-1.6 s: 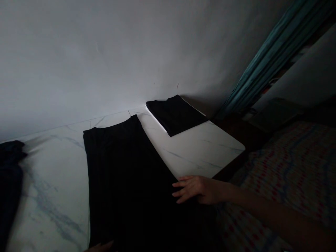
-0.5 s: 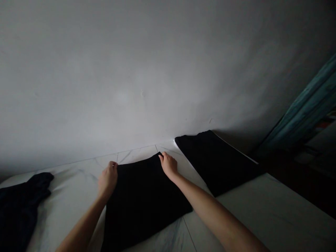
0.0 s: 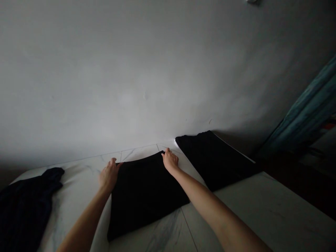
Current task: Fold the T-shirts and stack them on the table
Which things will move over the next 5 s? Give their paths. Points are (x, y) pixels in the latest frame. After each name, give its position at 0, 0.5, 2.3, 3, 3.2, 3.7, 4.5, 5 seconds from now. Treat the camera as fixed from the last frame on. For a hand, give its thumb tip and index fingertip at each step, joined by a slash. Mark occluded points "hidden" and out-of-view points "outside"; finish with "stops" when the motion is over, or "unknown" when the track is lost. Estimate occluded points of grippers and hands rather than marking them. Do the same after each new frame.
black T-shirt: (145, 194) (144, 188) (143, 187) (144, 187) (145, 187) (145, 194) (145, 194) (147, 178)
left hand: (120, 164)/(115, 162) (136, 180)/(132, 170) (118, 167)/(115, 170) (117, 163)/(114, 165) (116, 164)/(115, 165) (128, 170)/(123, 162) (111, 190)/(110, 184) (125, 162)/(119, 165)
right hand: (164, 154)/(166, 152) (155, 165)/(156, 156) (163, 156)/(168, 151) (162, 152)/(163, 150) (163, 151)/(164, 149) (153, 161)/(155, 152) (172, 171)/(174, 166) (161, 154)/(163, 152)

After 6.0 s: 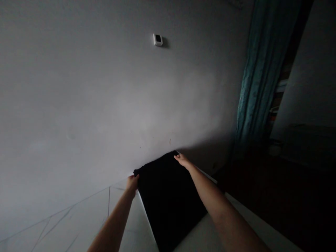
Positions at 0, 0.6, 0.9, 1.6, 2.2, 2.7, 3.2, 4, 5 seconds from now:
black T-shirt: (171, 196) (174, 195) (172, 197) (169, 203) stops
left hand: (140, 167)/(138, 171) (155, 198)/(144, 193) (155, 210)/(148, 200) unknown
right hand: (174, 153)/(174, 153) (188, 171)/(189, 169) (192, 171)/(192, 171) outside outside outside outside outside outside

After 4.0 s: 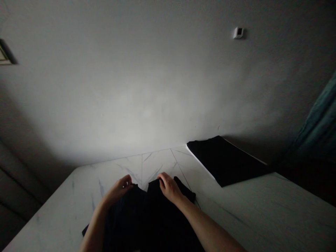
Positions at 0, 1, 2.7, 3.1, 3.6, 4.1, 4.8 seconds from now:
navy blue T-shirt: (144, 220) (157, 218) (146, 144) (174, 186) (166, 175) (164, 175) (170, 180)
left hand: (133, 186)/(130, 187) (148, 182)/(147, 182) unknown
right hand: (162, 181)/(156, 181) (158, 183)/(155, 180) (200, 94)/(197, 99) (175, 155)/(174, 158) (171, 175)/(171, 164) (172, 171)/(172, 165) (170, 163)/(169, 165)

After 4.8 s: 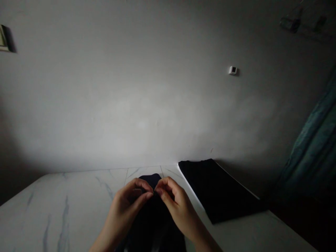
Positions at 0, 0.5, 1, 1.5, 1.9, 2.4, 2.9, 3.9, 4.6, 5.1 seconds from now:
navy blue T-shirt: (152, 218) (151, 224) (151, 212) (152, 220) (151, 222) (152, 216) (152, 221) (123, 166) (141, 180) (138, 173)
left hand: (151, 191)/(149, 192) (148, 193)/(144, 197) (143, 191)/(146, 192) (146, 194)/(143, 197) (145, 195)/(146, 197) (141, 188)/(140, 191) (150, 200)/(152, 202) (75, 109)/(77, 113) (76, 52)/(83, 72) unknown
right hand: (157, 188)/(155, 191) (141, 211)/(144, 208) (162, 189)/(166, 190) (152, 210)/(152, 196) (151, 208)/(155, 203) (162, 193)/(160, 194) (154, 200)/(154, 199) (199, 140)/(195, 132) (201, 94)/(199, 94) (242, 101)/(231, 106)

